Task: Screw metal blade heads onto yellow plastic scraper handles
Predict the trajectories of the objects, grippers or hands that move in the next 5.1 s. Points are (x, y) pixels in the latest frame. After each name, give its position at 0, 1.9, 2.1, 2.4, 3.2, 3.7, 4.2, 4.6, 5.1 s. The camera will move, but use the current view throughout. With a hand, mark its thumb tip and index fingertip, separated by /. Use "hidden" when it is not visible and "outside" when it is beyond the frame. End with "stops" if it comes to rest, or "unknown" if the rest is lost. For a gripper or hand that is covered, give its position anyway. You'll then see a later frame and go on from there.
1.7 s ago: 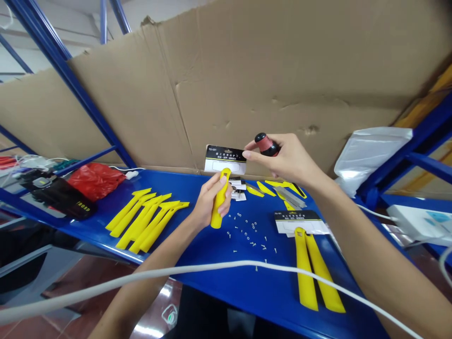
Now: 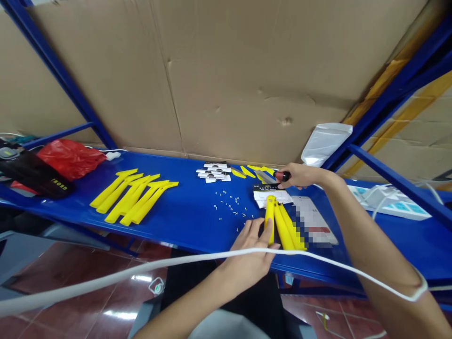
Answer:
red and black screwdriver: (282, 176) hidden hidden (273, 144) (240, 172) (243, 170) (245, 169) (260, 144) (249, 147)
yellow scraper handle: (150, 202) (150, 202) (157, 194) (165, 186) (193, 174) (206, 171) (206, 175) (205, 179) (205, 179)
metal scraper blade: hidden hidden hidden hidden hidden hidden (240, 174) (243, 132) (226, 146)
left hand: (276, 247)/(273, 222) (165, 200)/(162, 196) (158, 198)/(158, 193) (164, 192)/(164, 186) (199, 167)/(199, 165) (213, 160)/(211, 166) (215, 164)/(212, 168) (214, 169)/(215, 167) (217, 166)/(217, 169)

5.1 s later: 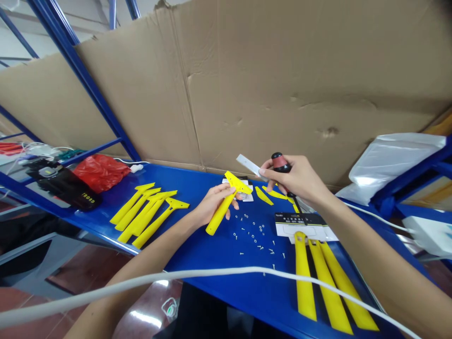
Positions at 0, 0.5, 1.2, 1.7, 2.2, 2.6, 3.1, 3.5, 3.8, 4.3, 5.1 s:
red and black screwdriver: (282, 169) (259, 182) (260, 182) (260, 181) (267, 209) (283, 245) (275, 229) (264, 189) (262, 190) (289, 154) (295, 157)
yellow scraper handle: (224, 204) (223, 209) (223, 211) (222, 210) (213, 198) (218, 208) (218, 212) (217, 211) stops
metal scraper blade: (251, 167) (239, 184) (238, 185) (235, 187) (214, 171) (224, 178) (226, 183) (226, 183) (227, 182) (231, 184) (232, 184)
yellow plastic clamp plate: hidden hidden hidden hidden (260, 198) (260, 198) (260, 198) (261, 196) (256, 193) (267, 152) (270, 146)
left hand: (238, 188)/(238, 190) (240, 186)/(234, 198) (242, 189)/(235, 206) (236, 183)/(233, 200) (216, 169)/(219, 186) (229, 175)/(226, 190) (232, 180)/(229, 195) (233, 179)/(229, 193) (232, 180)/(228, 194) (234, 181)/(230, 197) (234, 181)/(231, 199)
right hand: (255, 172)/(261, 174) (244, 190)/(247, 189) (244, 188)/(245, 187) (242, 188)/(248, 188) (263, 227)/(274, 217) (290, 262)/(290, 254) (274, 238)/(281, 235) (258, 200)/(265, 197) (257, 200)/(259, 193) (267, 152)/(273, 157) (260, 160)/(272, 161)

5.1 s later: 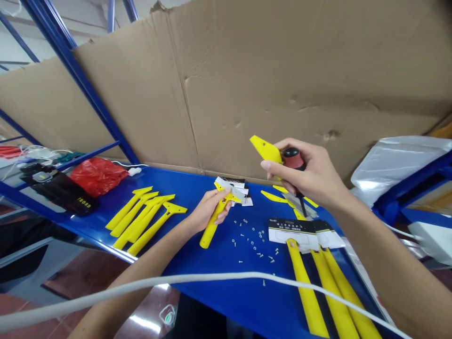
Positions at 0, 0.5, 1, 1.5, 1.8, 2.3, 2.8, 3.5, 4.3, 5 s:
red and black screwdriver: (294, 163) (262, 186) (270, 175) (272, 178) (267, 179) (258, 181) (257, 183) (257, 187) stops
yellow scraper handle: (217, 216) (218, 217) (217, 218) (218, 221) (220, 225) (221, 225) (225, 227) (226, 230) (220, 220) (217, 220)
metal scraper blade: (230, 189) (227, 186) (230, 190) (235, 196) (230, 190) hidden hidden hidden (240, 194) (240, 193)
yellow plastic clamp plate: (267, 153) (237, 185) (250, 170) (244, 177) (235, 184) (221, 186) (225, 188) (232, 191) (236, 197) (235, 197)
left hand: (232, 186)/(229, 204) (229, 185)/(235, 191) (233, 189)/(239, 195) (237, 196)/(242, 201) (233, 193)/(240, 195) (232, 191)/(238, 189) (234, 198)/(242, 188) (237, 194)/(248, 198) (240, 198)/(243, 208) (237, 194)/(239, 207)
right hand: (257, 166)/(271, 166) (239, 192)/(250, 196) (241, 175)/(254, 174) (243, 173)/(255, 175) (237, 179)/(245, 178) (232, 184)/(238, 188) (237, 190)/(241, 193) (237, 197)/(242, 197) (235, 201)/(247, 200) (235, 199)/(246, 200)

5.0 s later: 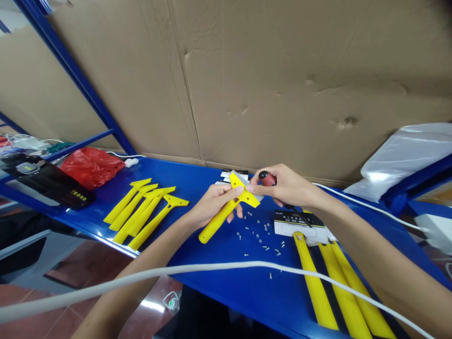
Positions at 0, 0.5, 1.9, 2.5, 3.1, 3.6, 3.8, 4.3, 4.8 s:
red and black screwdriver: (267, 179) (267, 181) (271, 178) (270, 177) (267, 177) (268, 176) (267, 176) (300, 173) (277, 252)
yellow scraper handle: (223, 214) (224, 214) (225, 212) (223, 210) (222, 209) (228, 209) (229, 209) (222, 198) (220, 194)
metal scraper blade: (247, 186) (247, 186) (246, 182) (243, 181) hidden hidden hidden (227, 162) (224, 160)
yellow plastic clamp plate: (244, 190) (245, 191) (244, 189) (242, 186) (240, 184) (239, 181) (241, 181) (225, 169) (223, 165)
left hand: (245, 187)/(245, 201) (245, 187)/(246, 202) (242, 186)/(247, 203) (242, 186)/(245, 198) (241, 184)/(243, 197) (242, 185)/(249, 199) (245, 186)/(249, 199) (227, 175)/(230, 187) (225, 171)/(226, 180)
right hand: (243, 192)/(254, 193) (242, 195)/(254, 193) (246, 190)/(255, 190) (243, 185)/(251, 188) (242, 183)/(250, 188) (247, 182)/(247, 183) (248, 182)/(248, 182) (281, 182)/(274, 180) (289, 272)/(280, 261)

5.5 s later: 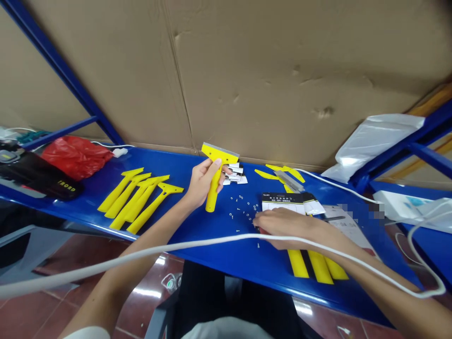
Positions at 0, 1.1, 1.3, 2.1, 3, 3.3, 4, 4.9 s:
red and black screwdriver: (260, 224) (264, 217) (261, 194) (293, 137) (252, 164) (253, 161) (266, 153) (347, 125)
yellow scraper handle: (215, 183) (216, 185) (216, 186) (216, 189) (220, 195) (221, 195) (230, 194) (263, 166)
metal scraper blade: (221, 149) (225, 152) (225, 152) (226, 156) hidden hidden (239, 155) (293, 111)
yellow plastic clamp plate: (220, 155) (223, 158) (224, 159) (224, 161) (228, 165) (230, 166) (241, 163) (291, 128)
small silver screw: hidden hidden hidden hidden hidden hidden (249, 171) (301, 142)
left hand: (222, 160)/(224, 169) (226, 162)/(228, 171) (226, 162)/(228, 172) (227, 163)/(232, 177) (237, 168)/(236, 182) (235, 170)/(238, 184) (235, 176)/(240, 182) (236, 214)/(234, 215)
right hand: (267, 236)/(263, 239) (260, 227)/(262, 225) (263, 204)/(261, 204) (264, 148)/(267, 151) (239, 172)/(240, 174) (238, 174)/(243, 169) (245, 163)/(247, 166) (294, 132)/(297, 133)

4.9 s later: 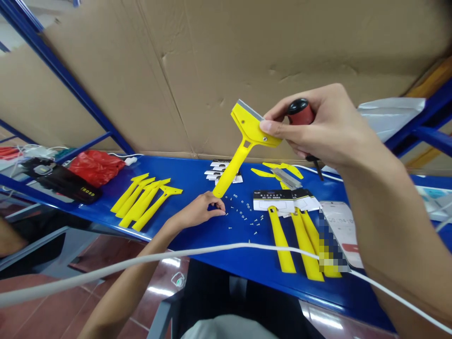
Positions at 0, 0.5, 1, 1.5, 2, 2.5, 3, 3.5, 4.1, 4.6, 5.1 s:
red and black screwdriver: (302, 120) (255, 153) (246, 159) (246, 159) (263, 139) (263, 140) (265, 137) (289, 122) (251, 186) (238, 228) (241, 193)
yellow scraper handle: (234, 164) (225, 195) (222, 202) (223, 204) (216, 175) (225, 163) (227, 159) (199, 158) (201, 167) (207, 171) (208, 173)
metal scraper blade: (253, 111) (227, 155) (221, 163) (220, 162) (229, 132) (229, 134) (235, 133) (206, 116) (211, 135) (217, 143) (220, 146)
yellow plastic clamp plate: (255, 127) (232, 164) (227, 171) (225, 171) (232, 144) (231, 145) (236, 143) (205, 124) (210, 142) (216, 149) (219, 151)
small silver screw: (266, 139) (240, 170) (235, 177) (234, 176) (240, 153) (231, 143) (223, 134) (216, 125) (218, 143) (223, 151) (225, 153)
left hand: (227, 211)/(226, 213) (204, 181)/(201, 183) (219, 171)/(213, 170) (219, 171)/(215, 158) (215, 184)/(204, 163) (224, 176)/(243, 147) (222, 174)/(245, 150) (204, 144)/(202, 125) (207, 157)/(206, 139) (213, 162)/(213, 147) (215, 164)/(214, 150)
right hand: (256, 130)/(263, 131) (234, 158)/(237, 160) (224, 173)/(230, 173) (225, 172)/(230, 172) (230, 144)/(236, 147) (229, 143)/(236, 149) (231, 143)/(241, 147) (249, 126)/(255, 137) (252, 199)/(252, 200) (250, 237)/(240, 235) (239, 199)/(242, 203)

